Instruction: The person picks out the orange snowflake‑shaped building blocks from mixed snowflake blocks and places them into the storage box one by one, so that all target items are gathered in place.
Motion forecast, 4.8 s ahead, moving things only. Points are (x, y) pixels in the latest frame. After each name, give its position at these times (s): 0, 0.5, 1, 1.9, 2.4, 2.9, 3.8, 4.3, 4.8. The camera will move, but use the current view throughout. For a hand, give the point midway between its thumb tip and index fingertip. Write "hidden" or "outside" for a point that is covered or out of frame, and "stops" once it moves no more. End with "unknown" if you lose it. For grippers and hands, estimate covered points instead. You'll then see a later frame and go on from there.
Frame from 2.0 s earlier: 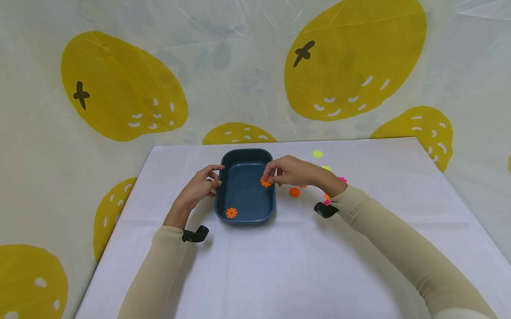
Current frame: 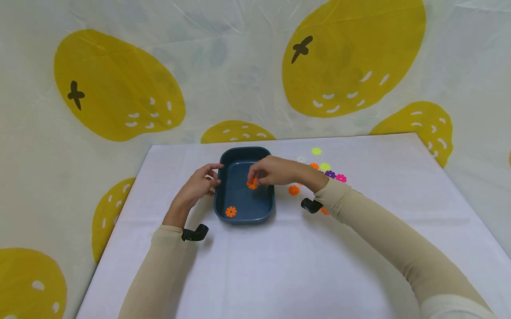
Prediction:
orange snowflake block: (252, 184) (248, 185) (244, 187) (237, 195) (235, 195) (233, 198) stops
right hand: (257, 184) (253, 185) (249, 187) (242, 195) (241, 197) (240, 201) (245, 193) (253, 186) (265, 182)

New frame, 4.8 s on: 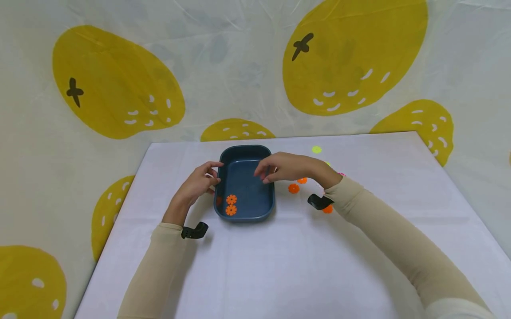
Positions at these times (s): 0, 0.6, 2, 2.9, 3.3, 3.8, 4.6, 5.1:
right hand: (264, 181) (280, 182) (298, 187) (299, 188) stops

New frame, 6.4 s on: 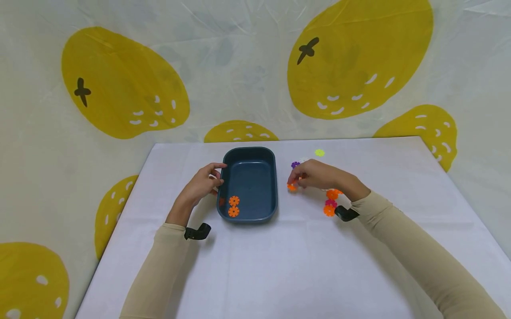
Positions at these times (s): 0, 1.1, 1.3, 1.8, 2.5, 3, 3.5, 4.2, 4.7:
orange snowflake block: (292, 187) (282, 178) (279, 178) (272, 177) (264, 177) (260, 178) (254, 179) (249, 182) (245, 183)
right hand: (299, 186) (288, 178) (285, 179) (278, 179) (269, 179) (264, 178) (259, 178) (253, 181) (249, 181)

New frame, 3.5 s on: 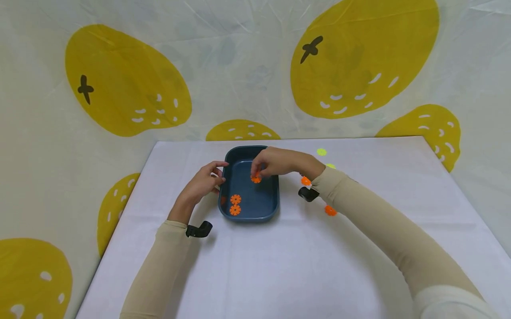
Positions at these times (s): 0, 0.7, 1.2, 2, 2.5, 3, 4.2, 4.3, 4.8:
orange snowflake block: (256, 178) (251, 181) (247, 182) (241, 185) (238, 187) stops
right hand: (261, 177) (255, 180) (251, 180) (246, 186) (247, 187) (247, 186) (262, 174) (266, 173) (282, 169)

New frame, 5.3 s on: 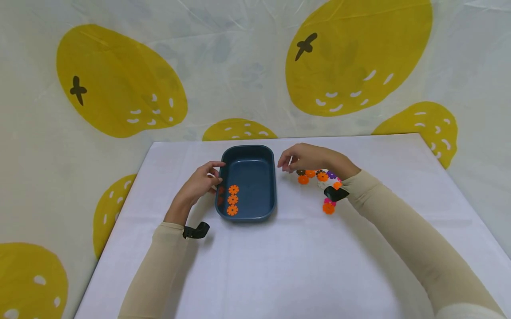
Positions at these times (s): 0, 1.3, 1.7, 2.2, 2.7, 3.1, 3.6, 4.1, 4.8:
right hand: (288, 170) (309, 173) (314, 173) (316, 172) (316, 173) (316, 173) (316, 172) (318, 172) (317, 177)

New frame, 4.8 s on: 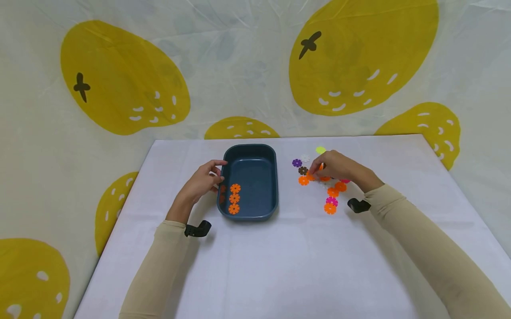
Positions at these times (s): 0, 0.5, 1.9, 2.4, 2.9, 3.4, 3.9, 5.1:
orange snowflake block: (311, 176) (308, 177) (296, 169) (288, 169) (281, 168) (275, 169) (268, 168) (250, 171)
right hand: (319, 176) (315, 176) (302, 170) (294, 168) (288, 169) (280, 169) (274, 170) (254, 171)

